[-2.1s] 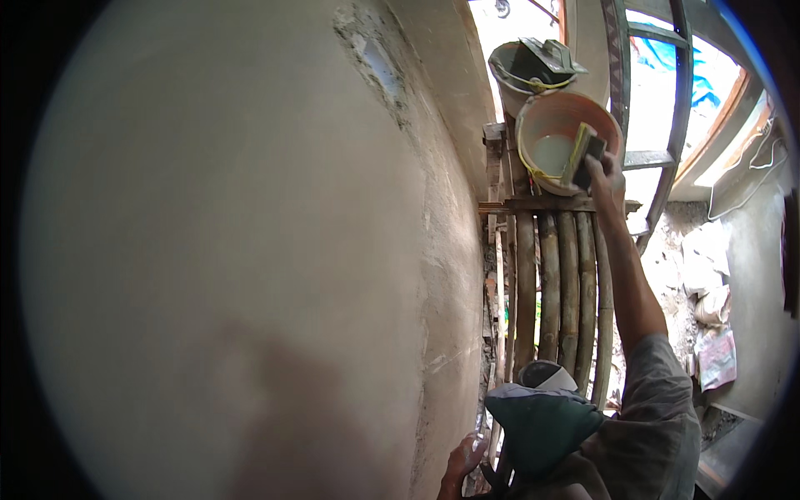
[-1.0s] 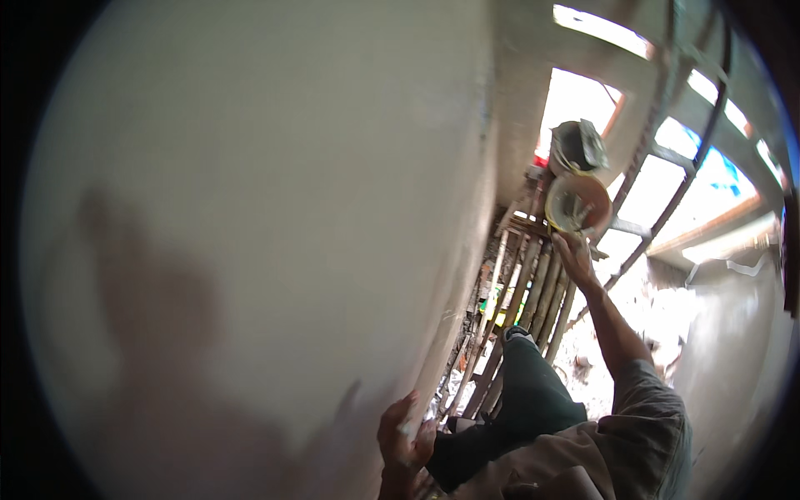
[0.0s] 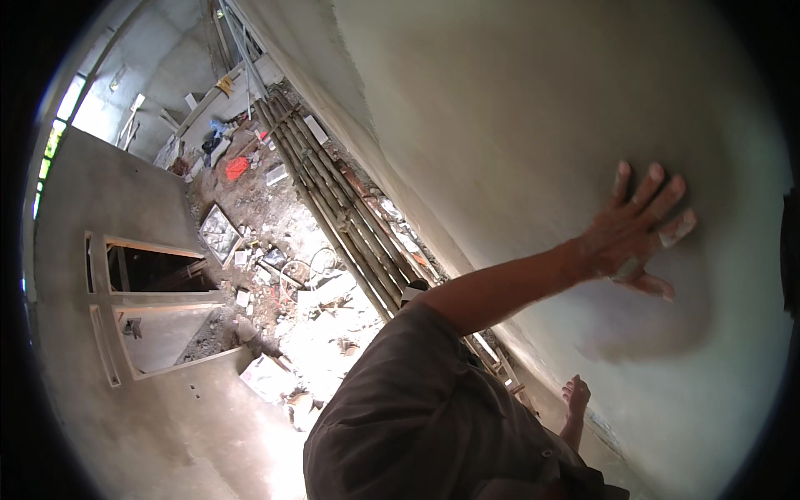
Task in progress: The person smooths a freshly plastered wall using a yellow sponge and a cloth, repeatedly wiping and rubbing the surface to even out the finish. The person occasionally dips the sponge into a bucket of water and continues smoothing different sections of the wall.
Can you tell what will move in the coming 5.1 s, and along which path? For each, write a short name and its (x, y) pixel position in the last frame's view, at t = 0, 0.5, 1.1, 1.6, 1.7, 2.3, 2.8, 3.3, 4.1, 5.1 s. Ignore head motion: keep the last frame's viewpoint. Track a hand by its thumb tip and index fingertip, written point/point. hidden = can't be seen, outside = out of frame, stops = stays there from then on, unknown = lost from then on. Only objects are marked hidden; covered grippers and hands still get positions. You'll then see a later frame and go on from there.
left hand: (659, 300)/(691, 215) (464, 272)/(456, 240) (343, 290)/(335, 292) (344, 333)/(340, 337) (352, 346)/(347, 350) (352, 326)/(345, 327) (358, 373)/(355, 378) (359, 373)/(363, 380) (351, 396)/(355, 400) (328, 388)/(329, 388)
right hand: (577, 376)/(572, 380) (547, 324)/(545, 325) (516, 285)/(517, 288) (506, 278)/(508, 281) (513, 280)/(515, 284) (523, 303)/(525, 307) (506, 299)/(508, 305) (356, 95)/(363, 89) outside outside

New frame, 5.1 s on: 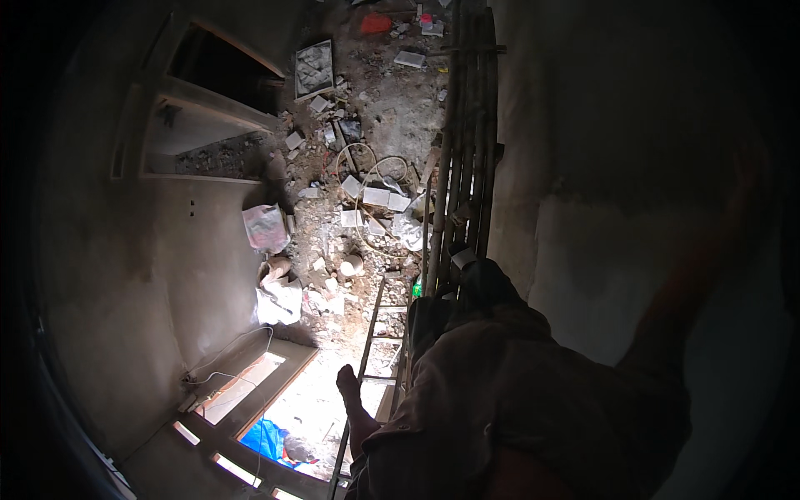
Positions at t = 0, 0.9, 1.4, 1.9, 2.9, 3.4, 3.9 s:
small gray metal hand tool: hidden hidden hidden hidden (480, 104) (405, 187) hidden
left hand: (352, 369)/(351, 366) (392, 367)/(390, 365) unknown
right hand: (756, 154)/(761, 148) (498, 145)/(510, 137) (462, 130)/(461, 118) (464, 124)/(462, 115) (487, 97)/(484, 88) (402, 181)/(402, 177) (437, 223)/(433, 220)

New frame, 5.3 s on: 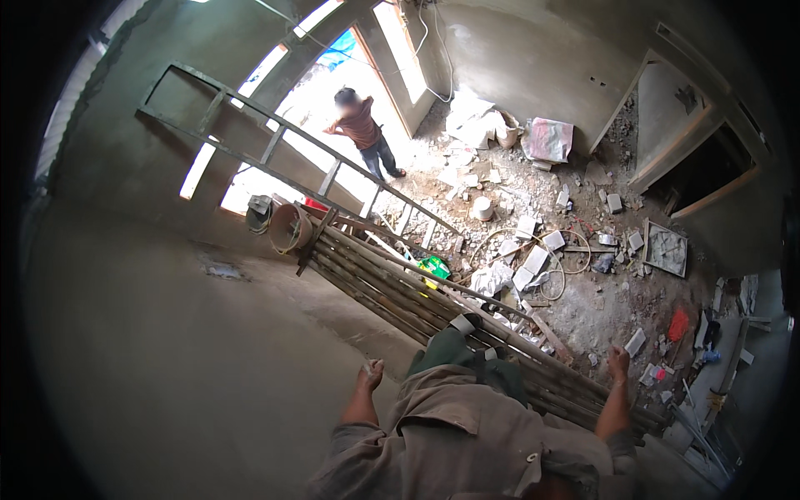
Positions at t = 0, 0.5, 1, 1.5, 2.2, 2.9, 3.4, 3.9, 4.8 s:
left hand: (385, 360)/(381, 360) (384, 373)/(380, 373) (342, 338)/(339, 340) (336, 344)/(335, 345) (351, 375)/(352, 379) (269, 294)/(270, 296) (296, 328)/(299, 332) (300, 336)/(306, 342) (317, 368)/(323, 375)
right hand: (612, 348)/(613, 350) (590, 341)/(591, 342) (562, 304)/(565, 306) (550, 317)/(554, 322) (541, 283)/(545, 288) (433, 207)/(448, 207) (494, 277)/(501, 283) (441, 207)/(451, 210) (207, 119)/(206, 102)

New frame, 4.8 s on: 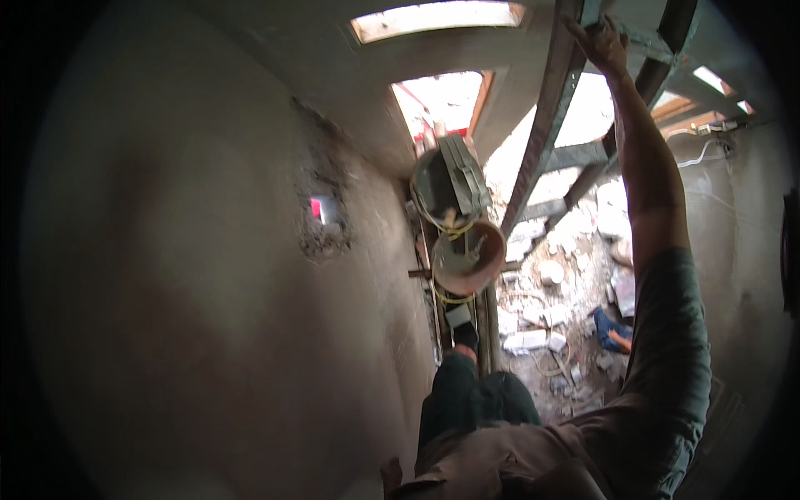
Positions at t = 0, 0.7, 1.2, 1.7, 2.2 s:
left hand: (397, 458)/(396, 463) (380, 269)/(368, 264) (477, 114)/(459, 84) (468, 124)/(450, 107) (479, 119)/(460, 117)
right hand: (557, 7)/outside (506, 34)/(533, 11) (489, 38)/(522, 13) outside (567, 31)/(559, 28)

